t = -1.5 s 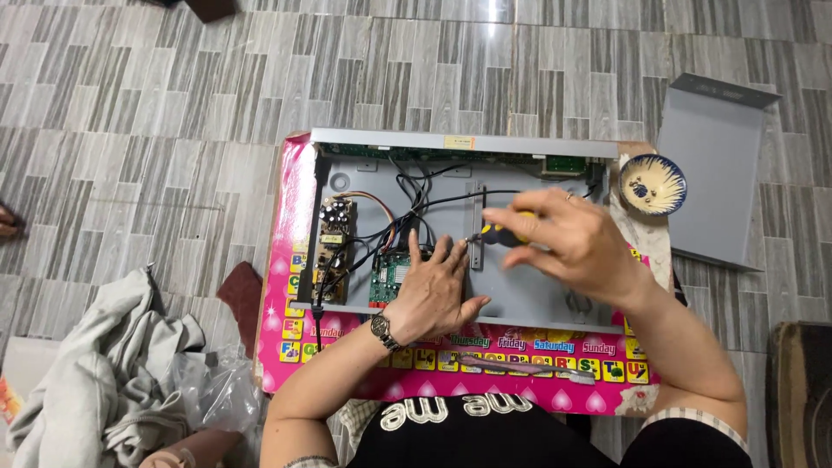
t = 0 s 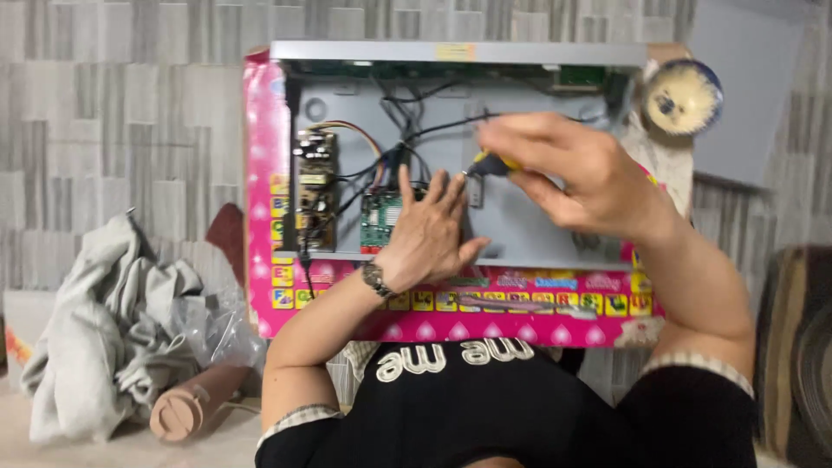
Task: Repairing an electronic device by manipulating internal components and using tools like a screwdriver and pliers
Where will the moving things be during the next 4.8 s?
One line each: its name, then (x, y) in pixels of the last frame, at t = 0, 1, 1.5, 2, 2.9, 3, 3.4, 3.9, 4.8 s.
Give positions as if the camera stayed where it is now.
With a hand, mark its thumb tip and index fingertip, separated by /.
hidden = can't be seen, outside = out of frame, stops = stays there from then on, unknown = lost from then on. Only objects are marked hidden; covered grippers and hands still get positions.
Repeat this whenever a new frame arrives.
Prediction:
yellow and blue screwdriver: (489, 164) (474, 180) (491, 151) (497, 148) (491, 163) (497, 161) (482, 170) (497, 147) (498, 145)
right hand: (520, 177)/(485, 143) (504, 202)/(481, 155) (480, 189)/(468, 151) (484, 180)/(476, 130) (494, 175)/(470, 142) (480, 180)/(472, 134) (500, 179)/(462, 142) (500, 180)/(474, 142) (490, 155)/(480, 132)

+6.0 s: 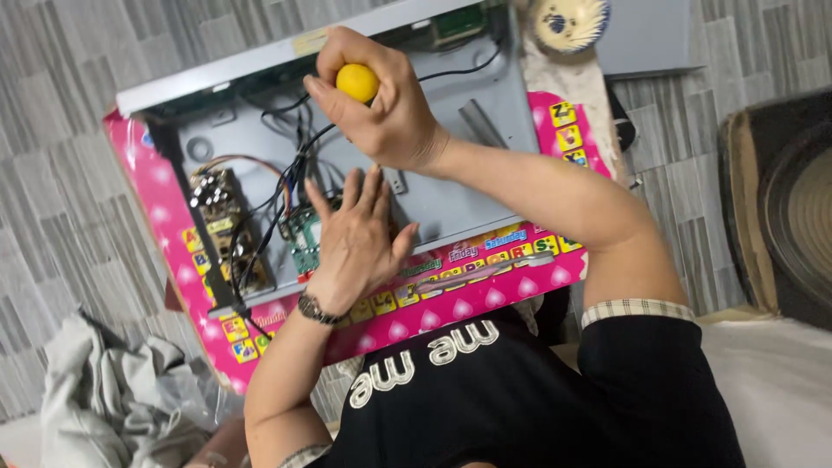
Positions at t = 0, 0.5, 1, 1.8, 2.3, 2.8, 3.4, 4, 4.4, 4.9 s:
yellow and blue screwdriver: (358, 86) outside outside outside outside (526, 228) (516, 232) (521, 346) (517, 343) (496, 342)
small metal screw: hidden hidden hidden hidden hidden hidden hidden (410, 258) (407, 256) (371, 253)
left hand: (414, 224)/(383, 179) (406, 226)/(380, 182) (406, 226)/(388, 192) (403, 229)/(387, 198) (404, 232)/(393, 202) (450, 274)/(468, 269) (441, 288)/(449, 293) (388, 246)/(398, 253) (395, 248)/(406, 252) (360, 248)/(373, 251)
right hand: (315, 87)/(337, 92) (578, 0)/outside outside outside (566, 4)/outside (460, 326)/(448, 317) (464, 326)/(454, 309) outside/(656, 464) outside/(648, 452) (538, 422)/(588, 408)

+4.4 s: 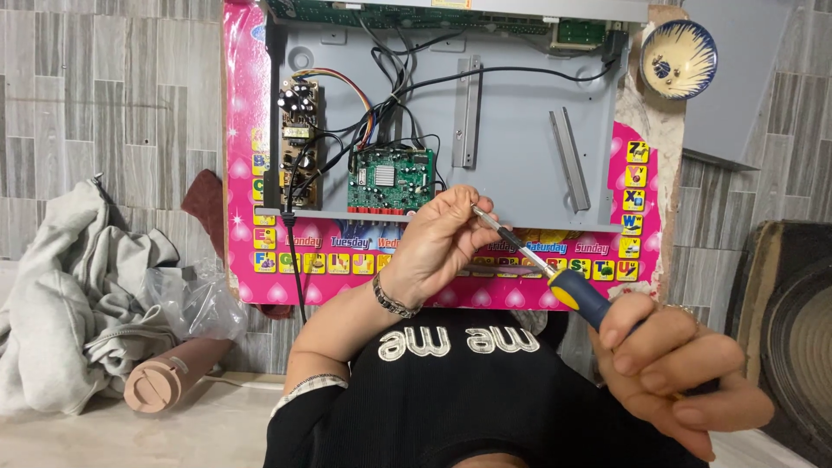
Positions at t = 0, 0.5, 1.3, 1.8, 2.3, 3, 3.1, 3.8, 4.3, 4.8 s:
yellow and blue screwdriver: (580, 296) (557, 293) (588, 36) outside (519, 1) (505, 7) (502, 10) outside (492, 26) outside
small metal screw: (474, 208) (448, 191) (470, 36) (471, 16) (463, 19) (461, 22) (462, 23) (458, 24) (454, 25) (450, 22)
left hand: (467, 196)/(475, 204) (440, 182)/(449, 190) (433, 121)/(458, 75) (459, 132)/(472, 95) (457, 134)/(472, 99) (460, 131)/(473, 99) stops
right hand: (703, 449)/(689, 414) (573, 377)/(640, 363) (593, 46)/outside (518, 12)/outside (501, 16)/outside (483, 33)/outside (478, 39)/outside (460, 27)/outside (470, 69)/outside (459, 28)/outside

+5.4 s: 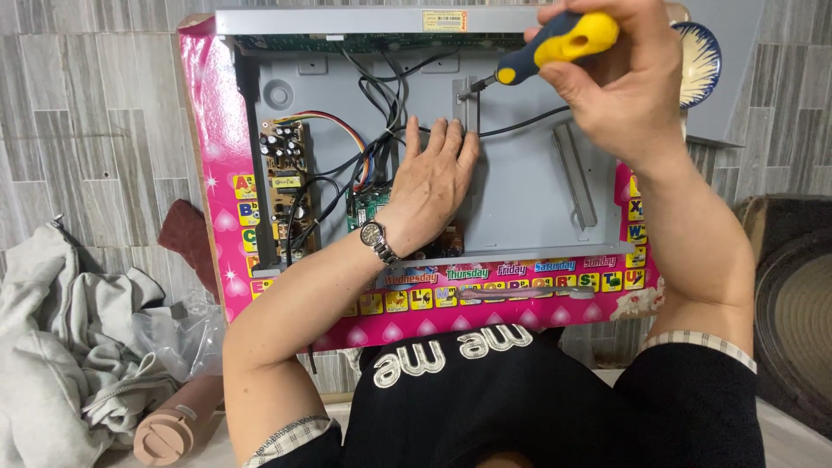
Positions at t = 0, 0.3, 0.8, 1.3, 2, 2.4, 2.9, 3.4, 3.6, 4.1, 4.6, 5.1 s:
yellow and blue screwdriver: (536, 56) (537, 62) (480, 66) (532, 57) (540, 73) (541, 75) (538, 77) (517, 97) (540, 72) (547, 66) stops
left hand: (462, 167)/(468, 131) (460, 170)/(469, 130) (462, 175)/(474, 130) (517, 84)/(516, 39) (538, 107)/(532, 75) (535, 107)/(548, 64) (529, 105)/(546, 57) (530, 106)/(559, 70) (521, 102)/(540, 67) (529, 101)/(536, 72) (517, 101)/(535, 64) (515, 97)/(533, 63)
right hand: (536, 72)/(580, 11) (549, 71)/(564, 17) (468, 88)/(432, 41) (502, 78)/(515, 8) (520, 93)/(564, 44) (543, 104)/(537, 56) (563, 94)/(543, 43) (564, 104)/(524, 66) (558, 99)/(522, 56) (556, 98)/(543, 50) (541, 95)/(548, 33) (553, 97)/(545, 33)

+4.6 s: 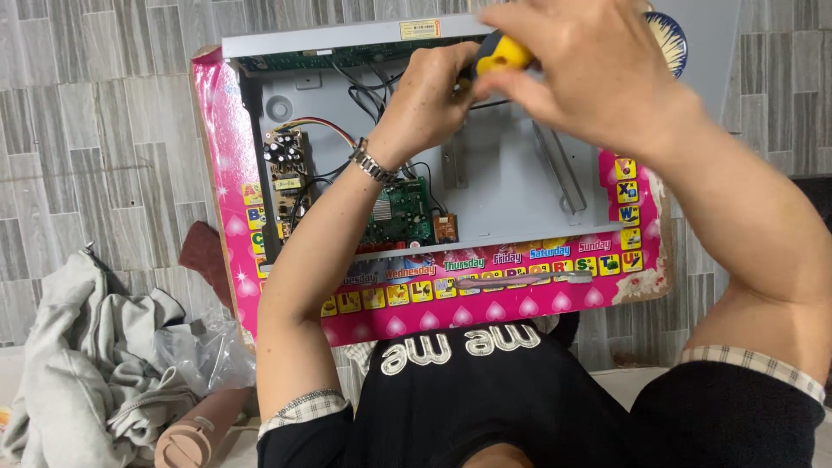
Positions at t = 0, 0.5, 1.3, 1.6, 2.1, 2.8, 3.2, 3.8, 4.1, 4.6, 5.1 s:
yellow and blue screwdriver: (495, 56) (493, 59) (477, 55) (483, 61) (477, 67) (486, 52) (481, 55) (494, 70) (499, 76) (484, 79) (480, 63)
small metal screw: hidden hidden hidden hidden hidden hidden hidden hidden (446, 110) (448, 104) (450, 90)
left hand: (479, 99)/(489, 65) (477, 95)/(487, 64) (468, 89)/(474, 74) (477, 92)/(472, 72) (472, 96)/(468, 74) (476, 90)/(480, 65) (494, 103)/(480, 85) (477, 105)/(468, 97) (437, 74)/(457, 32) (408, 48)/(440, 11) (408, 38)/(442, 2)
right hand: (488, 84)/(481, 30) (496, 84)/(477, 29) (505, 95)/(445, 42) (488, 72)/(458, 33) (481, 88)/(450, 33) (500, 58)/(470, 20) (467, 82)/(490, 59) (464, 73)/(504, 69) (505, 55)/(533, 43) (532, 44)/(507, 49) (515, 47)/(505, 53)

